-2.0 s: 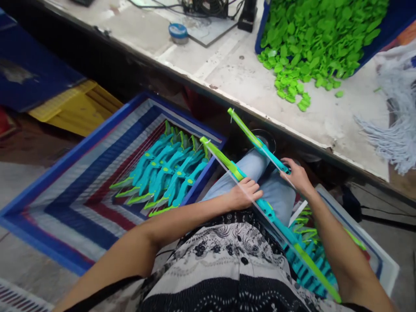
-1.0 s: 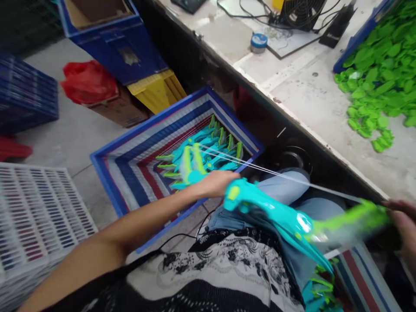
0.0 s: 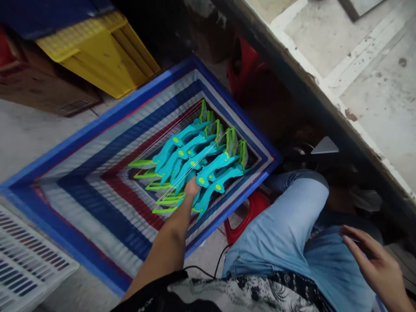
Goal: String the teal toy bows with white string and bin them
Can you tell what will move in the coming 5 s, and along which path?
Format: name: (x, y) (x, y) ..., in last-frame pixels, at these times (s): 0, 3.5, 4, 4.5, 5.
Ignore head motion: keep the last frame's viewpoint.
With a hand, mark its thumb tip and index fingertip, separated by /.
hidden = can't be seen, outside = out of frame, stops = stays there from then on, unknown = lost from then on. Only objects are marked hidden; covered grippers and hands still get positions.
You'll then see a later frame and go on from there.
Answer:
teal and green toy bow: hidden hidden (350, 250) (347, 237) (361, 248)
teal and green toy bow: hidden hidden (323, 271) outside outside
left hand: (205, 181)/(200, 180) (231, 189)/(235, 194) (352, 258)/(355, 230) (357, 241)/(347, 223) (386, 242)/(375, 229)

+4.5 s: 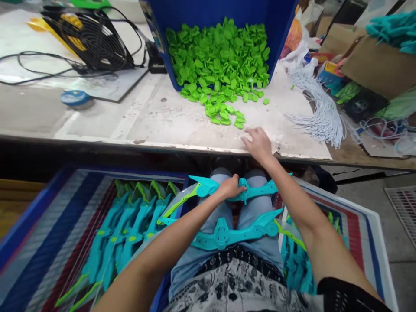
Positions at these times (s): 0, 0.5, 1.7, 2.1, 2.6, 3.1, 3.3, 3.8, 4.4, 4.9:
teal and green toy bow: (242, 190) (243, 191) (243, 192) (243, 192) (244, 192) (245, 189) (244, 183) stops
small green plastic cap: hidden (248, 170) (244, 192) (244, 192) (244, 192) (245, 183) hidden hidden hidden hidden
small green plastic cap: hidden hidden hidden hidden hidden (240, 118) (254, 144) (248, 187) (247, 187) (246, 191)
left hand: (245, 188)/(238, 181) (244, 176)/(246, 171) (248, 187)/(245, 186) (247, 187)/(245, 184) (245, 186)/(244, 178) (240, 195)/(247, 185) (244, 187)/(246, 179) (249, 180)/(242, 184) (250, 183)/(242, 183) (250, 185)/(240, 181)
right hand: (244, 138)/(243, 133) (249, 168)/(251, 172) (244, 192)/(251, 185) (244, 192)/(247, 186) (247, 180)/(248, 185) (243, 121)/(241, 121) (254, 146)/(253, 144) (247, 188)/(248, 189) (245, 188)/(247, 190) (244, 187)/(252, 176)

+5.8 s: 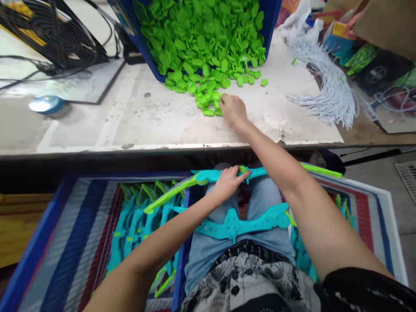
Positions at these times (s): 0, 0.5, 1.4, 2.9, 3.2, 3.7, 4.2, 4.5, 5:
teal and green toy bow: (232, 225) (236, 231) (241, 232) (246, 211) (247, 209) (243, 222) (244, 221) (247, 227) (244, 226)
small green plastic cap: (221, 101) (273, 198) (277, 218) (248, 212) (246, 214) hidden hidden hidden hidden
small green plastic cap: hidden hidden hidden hidden hidden hidden (225, 121) (253, 211) (246, 222)
left hand: (240, 179)/(250, 172) (232, 241)/(238, 215) (228, 236)/(239, 217) (251, 213)/(238, 208) (248, 212)/(237, 209) (238, 232)/(253, 215) (245, 217)/(246, 210) (252, 205)/(252, 200) (246, 205)/(244, 206)
right hand: (219, 100)/(219, 103) (273, 203)/(273, 196) (278, 222)/(278, 217) (246, 216)/(246, 214) (244, 215)/(245, 212) (241, 147)/(238, 146) (225, 121)/(226, 124) (253, 213)/(257, 216) (245, 224)/(250, 226)

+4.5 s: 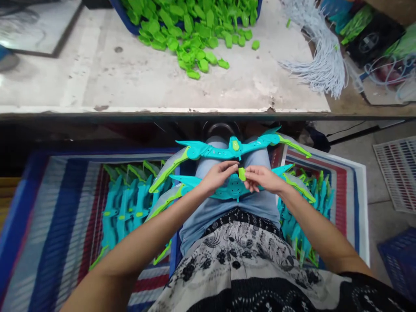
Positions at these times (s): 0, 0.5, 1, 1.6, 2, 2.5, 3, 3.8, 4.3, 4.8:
teal and green toy bow: (235, 148) (235, 148) (235, 148) (235, 148) (229, 148) (224, 150) stops
teal and green toy bow: (235, 187) (234, 189) (234, 187) (227, 186) (228, 184) (235, 181) (224, 186) (232, 186) stops
small green plastic cap: (235, 146) (235, 146) (235, 146) (235, 146) (229, 145) (223, 147) stops
small green plastic cap: (242, 174) (235, 188) (235, 187) (228, 185) (228, 183) (226, 183) (224, 183) (232, 184) stops
white string: hidden hidden hidden hidden hidden (308, 152) (302, 150) (302, 153) (289, 171) (268, 197)
left hand: (240, 169)/(241, 167) (235, 171)/(234, 174) (239, 185)/(236, 180) (231, 169)/(229, 160) (229, 158)/(229, 144) (267, 174)/(265, 171) (298, 193)/(299, 192) (293, 192)/(287, 195) unknown
right hand: (241, 173)/(245, 179) (234, 188)/(239, 191) (232, 188)/(237, 179) (318, 93)/(312, 90) (305, 88)/(300, 90) (321, 183)/(321, 183) (314, 193)/(311, 195) (306, 193)/(314, 183) (318, 176)/(315, 171) (326, 89)/(327, 92)

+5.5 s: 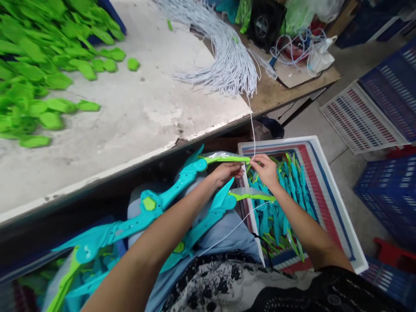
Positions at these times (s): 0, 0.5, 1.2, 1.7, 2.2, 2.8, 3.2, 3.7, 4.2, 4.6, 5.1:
teal and green toy bow: (151, 207) (151, 207) (157, 206) (164, 204) (146, 207) (169, 188) (166, 190) (168, 190) (127, 235) (86, 290) (103, 265)
small green plastic cap: (150, 204) (149, 204) (156, 202) (161, 200) hidden hidden hidden hidden hidden hidden hidden
white string: (253, 130) (251, 133) (250, 165) (133, 249) (131, 265) outside (33, 301) (32, 304) outside outside (98, 271)
left hand: (242, 168)/(243, 166) (246, 166)/(247, 167) (188, 179)/(187, 181) (50, 279)/(48, 267) outside/(76, 297) outside outside outside outside outside outside
right hand: (251, 161)/(250, 163) (249, 160)/(248, 162) (250, 166)/(256, 145) (223, 168)/(221, 158) (147, 215)/(125, 211) (146, 211)/(142, 203) (145, 212)/(141, 204) (149, 210)/(143, 202) (104, 232)/(103, 221) outside outside

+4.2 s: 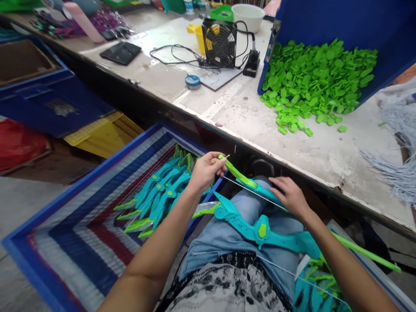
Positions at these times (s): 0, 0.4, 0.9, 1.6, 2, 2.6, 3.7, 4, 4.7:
teal and green toy bow: (296, 208) (291, 217) (287, 210) (272, 205) (272, 206) (275, 207) (277, 210) (277, 210) (273, 210)
white string: (298, 277) (298, 277) (298, 277) hidden hidden hidden hidden hidden (251, 255)
white string: (276, 205) (272, 207) (269, 204) (274, 222) (275, 226) (282, 238) (282, 245) (282, 245) (268, 229)
left hand: (230, 159)/(224, 157) (229, 162)/(225, 158) (231, 162)/(232, 159) (216, 161)/(215, 163) (214, 161)/(212, 164) (221, 167)/(219, 168) (221, 178)/(220, 181) (220, 178)/(221, 179) (196, 259)/(195, 258)
right hand: (269, 187)/(265, 180) (227, 159)/(228, 163) (266, 110)/(264, 114) (219, 162)/(217, 163) (216, 163)/(211, 158) (221, 166)/(219, 169) (221, 177)/(218, 179) (221, 177)/(218, 179) (213, 194)/(211, 194)

